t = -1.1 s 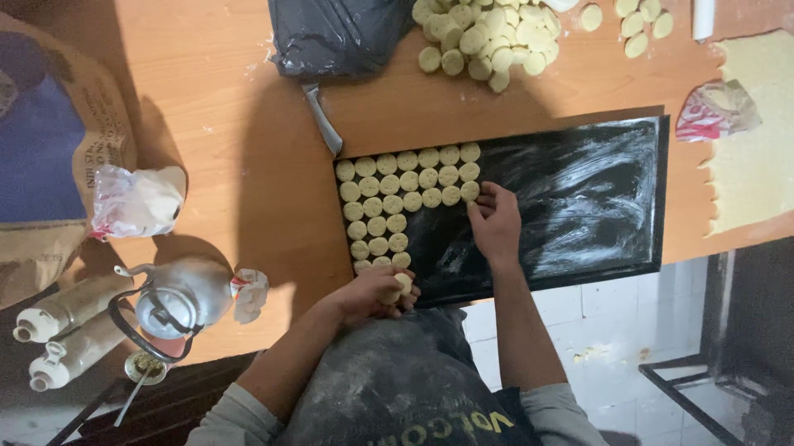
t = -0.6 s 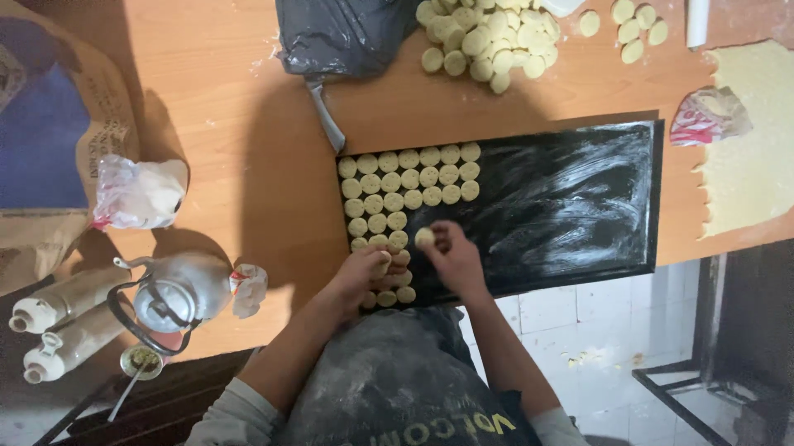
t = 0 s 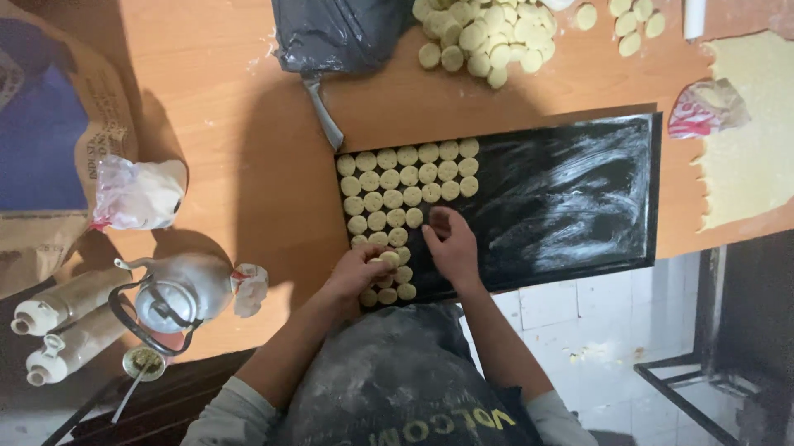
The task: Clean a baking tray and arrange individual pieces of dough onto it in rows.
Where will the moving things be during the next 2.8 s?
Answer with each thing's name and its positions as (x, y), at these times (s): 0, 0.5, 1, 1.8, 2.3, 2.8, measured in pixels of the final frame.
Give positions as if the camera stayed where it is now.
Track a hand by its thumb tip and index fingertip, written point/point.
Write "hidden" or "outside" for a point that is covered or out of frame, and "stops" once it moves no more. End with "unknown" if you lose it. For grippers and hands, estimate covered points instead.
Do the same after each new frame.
round dough piece: (390, 259) (394, 262) (422, 237) (437, 216) (424, 211) (424, 211)
round dough piece: hidden (379, 266) (388, 268) (381, 267) (408, 261) (442, 205)
left hand: (392, 262)/(395, 256) (398, 270)/(392, 250) (399, 267)/(402, 259) (392, 268)/(395, 263) (377, 233)/(395, 235) (364, 245)/(381, 250)
right hand: (423, 230)/(432, 214) (412, 250)/(419, 230) (433, 232)/(442, 220) (434, 233)/(444, 219) (408, 264)/(415, 249) (443, 222)/(454, 205)

